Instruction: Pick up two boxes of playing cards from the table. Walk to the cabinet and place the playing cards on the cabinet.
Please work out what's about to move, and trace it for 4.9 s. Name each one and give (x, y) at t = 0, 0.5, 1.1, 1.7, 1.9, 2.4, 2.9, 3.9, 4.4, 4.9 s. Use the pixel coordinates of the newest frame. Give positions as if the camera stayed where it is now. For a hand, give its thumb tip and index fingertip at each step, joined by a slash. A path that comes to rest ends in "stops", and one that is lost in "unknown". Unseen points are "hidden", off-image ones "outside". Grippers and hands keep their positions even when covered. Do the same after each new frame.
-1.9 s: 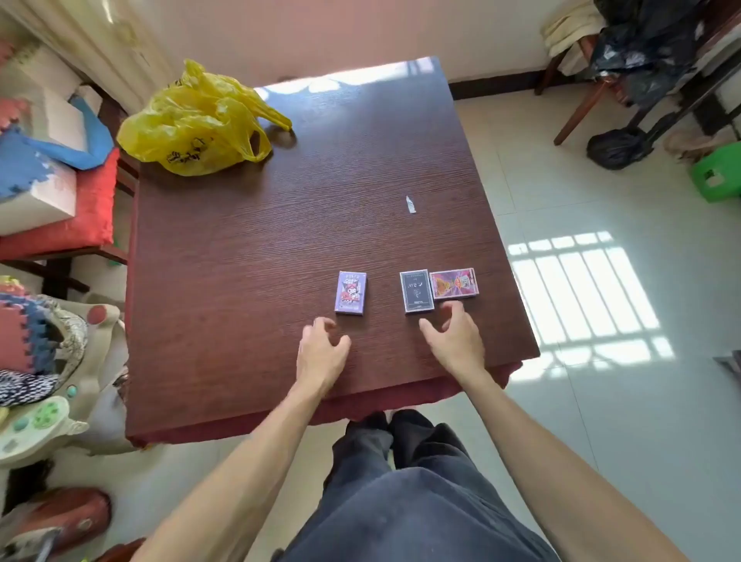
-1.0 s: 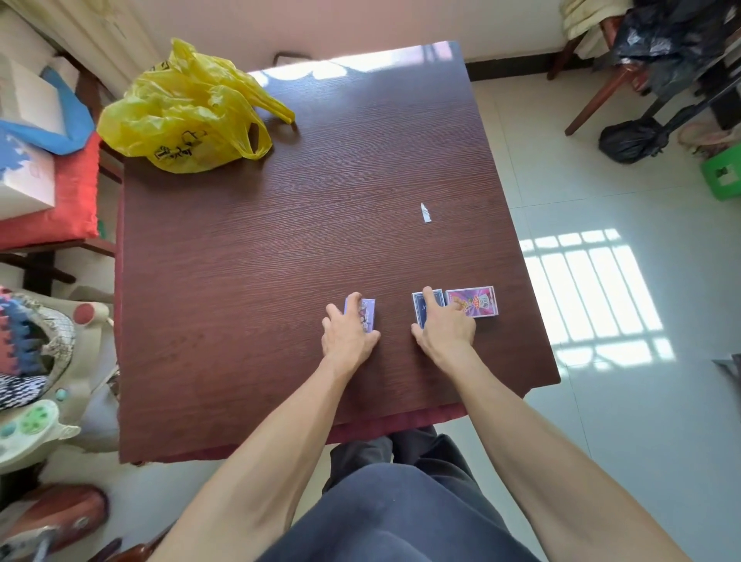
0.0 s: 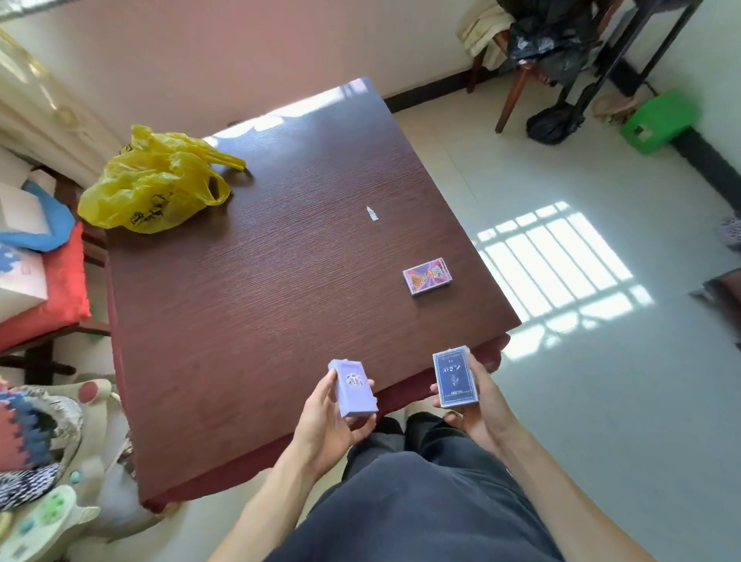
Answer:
purple playing card box: (353, 388) (454, 371) (725, 388) outside outside outside outside outside outside outside
dark blue playing card box: (455, 377) (570, 417) outside outside outside outside outside outside outside outside
left hand: (343, 372)/(365, 376) (458, 351)/(459, 366) outside/(740, 398) outside outside outside outside outside outside outside
right hand: (463, 357)/(433, 375) (598, 404)/(567, 401) outside outside outside outside outside outside outside outside

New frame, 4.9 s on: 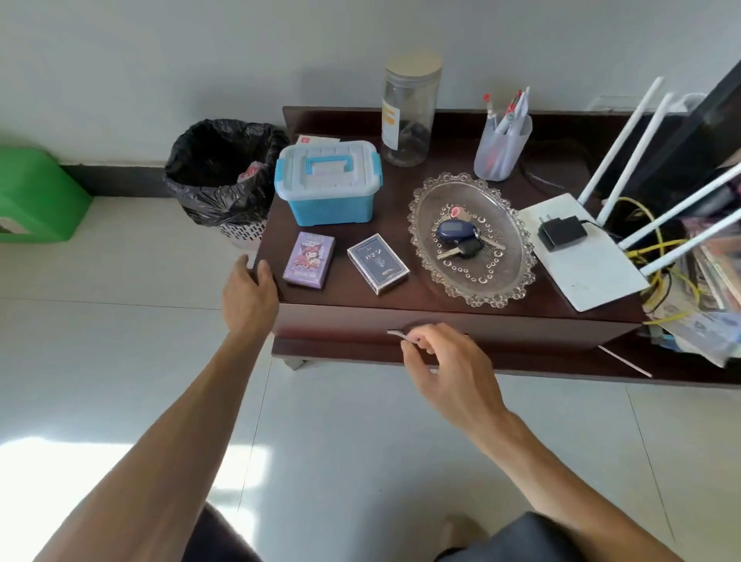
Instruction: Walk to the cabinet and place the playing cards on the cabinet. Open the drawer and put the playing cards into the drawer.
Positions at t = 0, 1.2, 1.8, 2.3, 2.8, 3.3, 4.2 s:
purple playing card box: (309, 258) (309, 258) (309, 258) (309, 258) (312, 255) (340, 291) (450, 385)
dark blue playing card box: (377, 263) (377, 263) (377, 263) (377, 263) (372, 257) (445, 324) (544, 389)
dark wooden drawer with metal handle: (428, 333) (430, 381) (435, 435) (431, 443) stops
left hand: (261, 262)/(251, 261) (277, 262)/(265, 276) (276, 264)/(263, 276) (309, 260)/(287, 244) (331, 270)/(288, 255) (351, 324)/(332, 278) (456, 419)/(447, 367)
right hand: (408, 347)/(410, 340) (421, 415)/(424, 418) (432, 502)/(427, 479) (402, 314)/(405, 304) (359, 267)/(389, 252) (437, 353)/(450, 314) (545, 405)/(535, 361)

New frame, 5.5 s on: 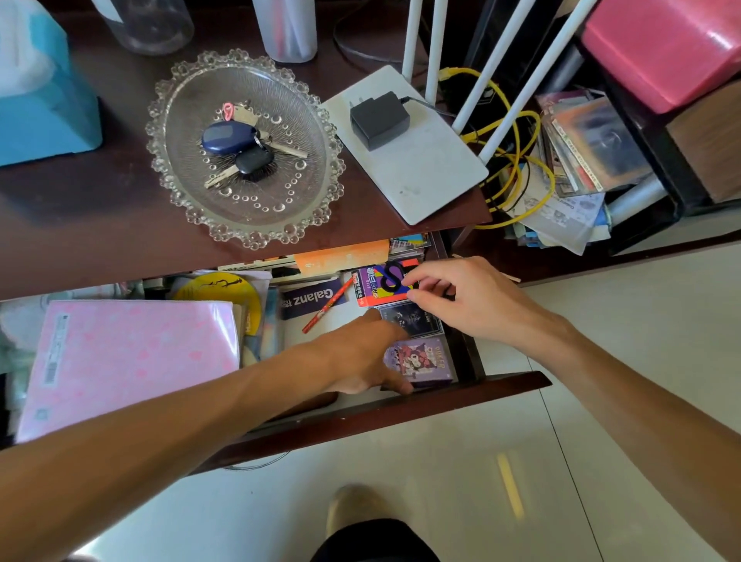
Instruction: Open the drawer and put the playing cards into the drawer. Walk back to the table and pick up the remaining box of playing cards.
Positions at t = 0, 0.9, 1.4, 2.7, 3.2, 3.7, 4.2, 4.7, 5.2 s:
left hand: (415, 383)/(414, 339) (401, 346)/(383, 360) (343, 342)/(350, 351) unknown
right hand: (410, 292)/(402, 280) (428, 288)/(418, 279) (419, 273)/(411, 272) unknown

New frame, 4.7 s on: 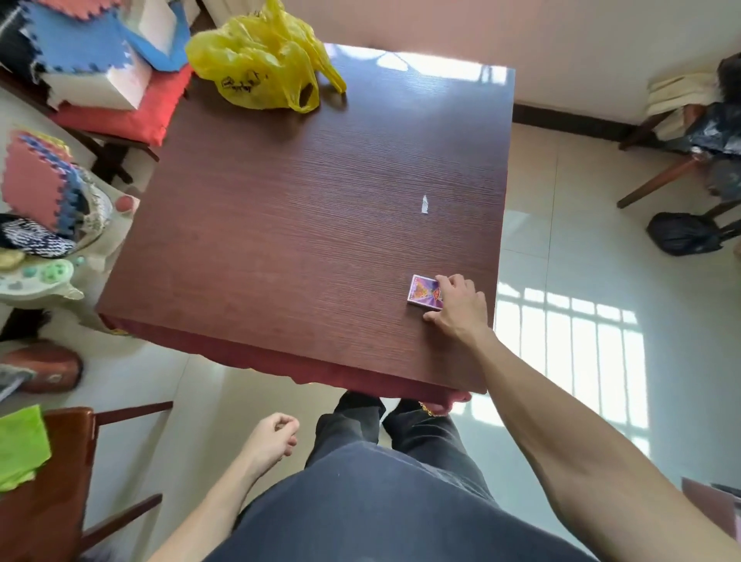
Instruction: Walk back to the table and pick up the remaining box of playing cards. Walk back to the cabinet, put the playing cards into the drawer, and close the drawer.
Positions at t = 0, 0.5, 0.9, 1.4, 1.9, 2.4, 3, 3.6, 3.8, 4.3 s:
colorful pink playing card box: (430, 292) (439, 319) (399, 360) (408, 344) (416, 334) (420, 326) (426, 344) (468, 429) (509, 515) outside
left hand: (293, 428)/(296, 434) (272, 427)/(272, 433) (398, 338)/(398, 325) (398, 322)/(408, 324) (405, 309)/(417, 310) (411, 304)/(417, 304) (425, 349)/(416, 330) (313, 411)/(308, 416) (310, 424)/(305, 431) (558, 512)/(554, 513)
right hand: (424, 317)/(440, 282) (430, 336)/(449, 315) (389, 384)/(405, 342) (445, 347)/(438, 327) (456, 332)/(454, 314) (447, 333)/(455, 312) (426, 349)/(433, 341) (468, 417)/(469, 401) (518, 491)/(508, 486) outside

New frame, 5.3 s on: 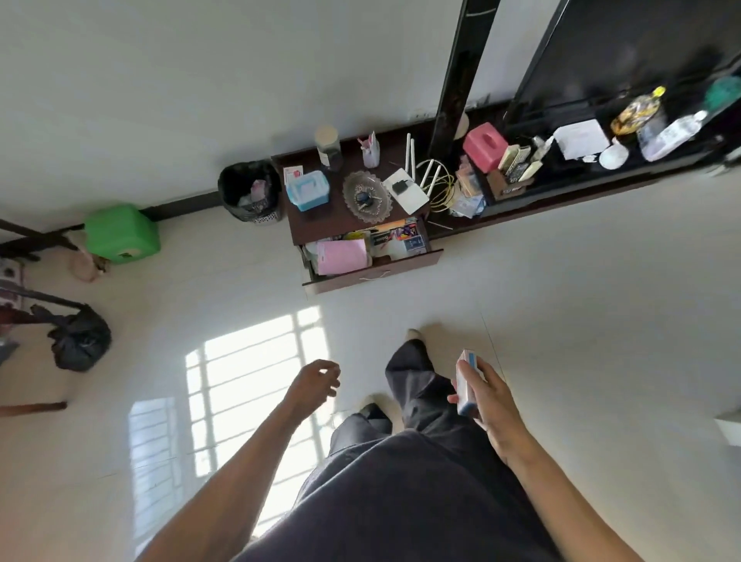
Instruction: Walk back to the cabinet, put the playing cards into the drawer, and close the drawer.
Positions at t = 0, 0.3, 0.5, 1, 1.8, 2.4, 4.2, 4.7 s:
colorful pink playing card box: (467, 384) (477, 285) (473, 241) (445, 177) (416, 226) (412, 247) (402, 243) (402, 243)
left hand: (336, 373)/(337, 375) (339, 332)/(340, 335) (327, 339)/(326, 345) (345, 255)/(347, 263) (343, 268)/(342, 267) (341, 274)/(335, 278) (328, 282)/(329, 282) (324, 276)/(323, 280)
right hand: (459, 365)/(460, 358) (472, 283)/(467, 284) (467, 246)/(464, 248) (442, 194)/(444, 199) (418, 233)/(415, 225) (413, 258)/(403, 245) (421, 264)/(421, 267) (418, 253)/(418, 259)

